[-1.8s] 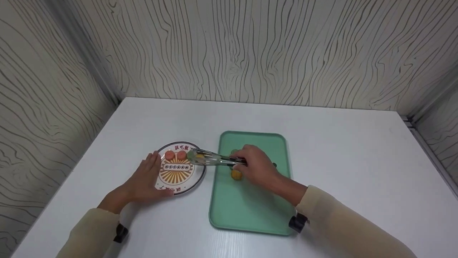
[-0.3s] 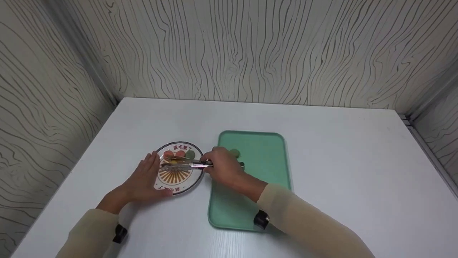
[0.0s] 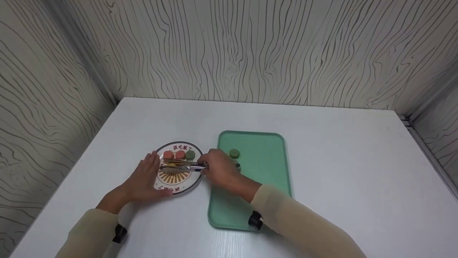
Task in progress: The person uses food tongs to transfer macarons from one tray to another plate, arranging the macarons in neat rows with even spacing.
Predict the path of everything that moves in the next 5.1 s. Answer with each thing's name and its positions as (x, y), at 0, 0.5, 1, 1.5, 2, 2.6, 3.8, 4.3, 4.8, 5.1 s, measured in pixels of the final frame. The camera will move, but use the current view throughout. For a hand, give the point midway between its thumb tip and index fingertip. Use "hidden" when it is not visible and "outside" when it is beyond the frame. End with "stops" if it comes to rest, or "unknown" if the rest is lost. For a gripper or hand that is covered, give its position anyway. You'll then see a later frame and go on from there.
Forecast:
metal food tongs: (191, 166) (190, 167) (195, 168) (196, 168) (192, 167) (193, 167) (216, 156) (235, 152) (247, 153) (255, 158)
right hand: (206, 174) (206, 174) (210, 175) (213, 176) (210, 175) (209, 176) (228, 166) (247, 162) (259, 163) (267, 168)

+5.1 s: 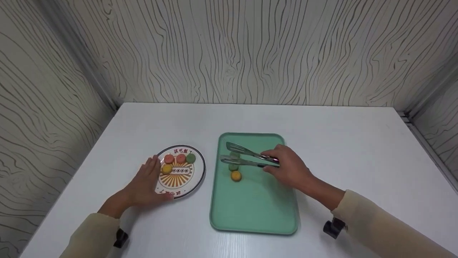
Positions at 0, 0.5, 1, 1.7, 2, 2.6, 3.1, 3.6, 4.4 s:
metal food tongs: (255, 159) (261, 168) (265, 174) (264, 177) (264, 178) (261, 179) stops
right hand: (267, 168) (273, 178) (277, 184) (275, 187) (275, 187) (272, 189) stops

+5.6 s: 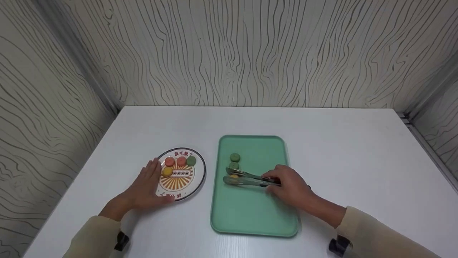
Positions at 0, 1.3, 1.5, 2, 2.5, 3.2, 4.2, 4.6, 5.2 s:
metal food tongs: (258, 181) (244, 170) (238, 170) (227, 171) (218, 171) (207, 169) (200, 169) stops
yellow macaron: (234, 177) (219, 168) (214, 169) (204, 171) (195, 170) (185, 169) (181, 170) stops
right hand: (269, 189) (255, 179) (250, 179) (239, 182) (229, 179) (219, 177) (213, 177) stops

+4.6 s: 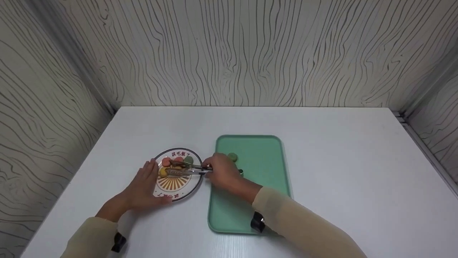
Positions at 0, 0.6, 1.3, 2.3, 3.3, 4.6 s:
metal food tongs: (196, 169) (196, 169) (199, 171) (209, 171) (213, 167) (229, 160)
right hand: (210, 177) (210, 176) (213, 179) (223, 179) (226, 175) (241, 170)

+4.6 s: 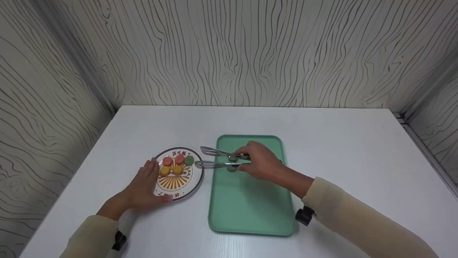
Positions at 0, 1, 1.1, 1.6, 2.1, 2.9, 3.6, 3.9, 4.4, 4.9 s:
metal food tongs: (230, 160) (248, 164) (248, 164) (256, 167) (255, 168) (254, 168) (254, 168) (254, 167) (253, 168) (250, 165)
right hand: (241, 170) (259, 173) (261, 174) (267, 176) (265, 176) (265, 176) (265, 177) (265, 177) (264, 176) (260, 174)

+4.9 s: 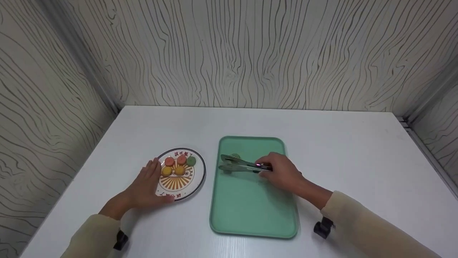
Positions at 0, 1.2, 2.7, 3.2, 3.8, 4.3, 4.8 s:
metal food tongs: (252, 166) (233, 168) (216, 169) (212, 167) (213, 167) (215, 167) (220, 167)
green macaron: (228, 164) (209, 167) (193, 169) stops
right hand: (262, 176) (245, 177) (227, 177) (225, 175) (224, 175) (227, 175) (232, 175)

